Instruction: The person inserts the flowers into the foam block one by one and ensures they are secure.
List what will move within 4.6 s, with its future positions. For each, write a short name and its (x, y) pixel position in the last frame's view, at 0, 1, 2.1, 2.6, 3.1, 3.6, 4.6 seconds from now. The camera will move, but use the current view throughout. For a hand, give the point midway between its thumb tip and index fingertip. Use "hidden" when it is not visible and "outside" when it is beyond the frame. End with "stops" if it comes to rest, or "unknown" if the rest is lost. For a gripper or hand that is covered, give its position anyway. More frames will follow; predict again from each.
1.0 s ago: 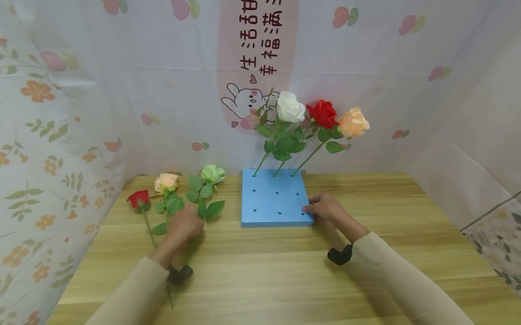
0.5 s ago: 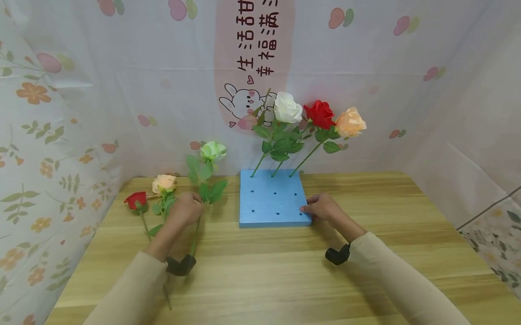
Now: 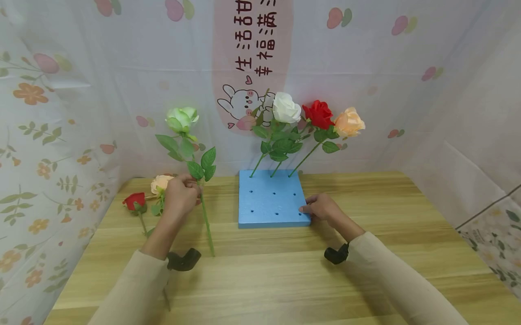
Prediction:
pale green rose with leaves: (182, 120) (138, 120) (181, 107) (197, 105) (195, 106) (205, 103) (204, 103)
left hand: (199, 185) (212, 160) (227, 158) (234, 156) (236, 157) (238, 157) (199, 169)

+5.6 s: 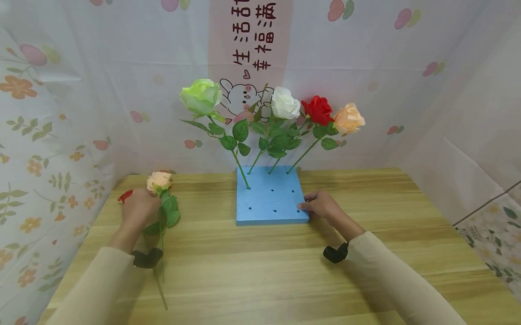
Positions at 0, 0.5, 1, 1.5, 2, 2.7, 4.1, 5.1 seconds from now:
peach rose with leaves: (159, 182) (158, 183) (158, 183) (162, 172) (156, 156) (155, 151) (242, 115) (256, 117)
left hand: (154, 208) (156, 215) (157, 217) (157, 206) (168, 195) (197, 187) (258, 152) (263, 153)

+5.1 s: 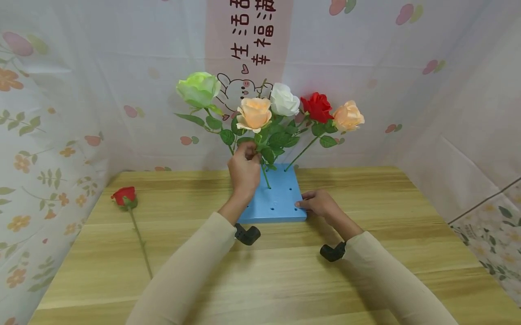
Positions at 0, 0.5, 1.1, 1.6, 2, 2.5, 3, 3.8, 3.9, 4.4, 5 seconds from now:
red rose with bare stem: (125, 196) (125, 196) (125, 196) (125, 196) (125, 196) (125, 196) (125, 196) (125, 196) (127, 197) (126, 198) (135, 189)
left hand: (261, 151) (260, 150) (258, 153) (251, 158) (230, 164) (174, 168) (120, 186) (128, 218) (129, 220) (132, 234) (152, 217)

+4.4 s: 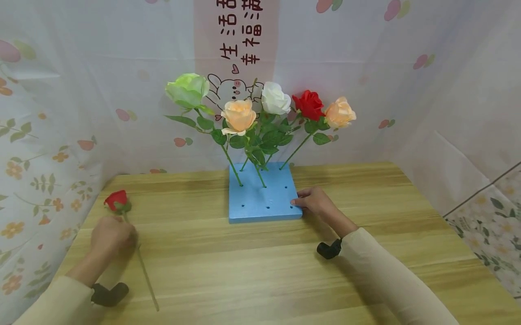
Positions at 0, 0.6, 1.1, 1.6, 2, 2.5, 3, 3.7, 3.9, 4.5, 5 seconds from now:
red rose with bare stem: (117, 201) (125, 192) (127, 182) (149, 167) (182, 145) (206, 128) (244, 115) (276, 119) (271, 117) (269, 112) (268, 114)
left hand: (128, 236) (147, 219) (161, 205) (190, 193) (223, 172) (246, 153) (270, 141) (287, 141) (285, 141) (282, 138) (280, 139)

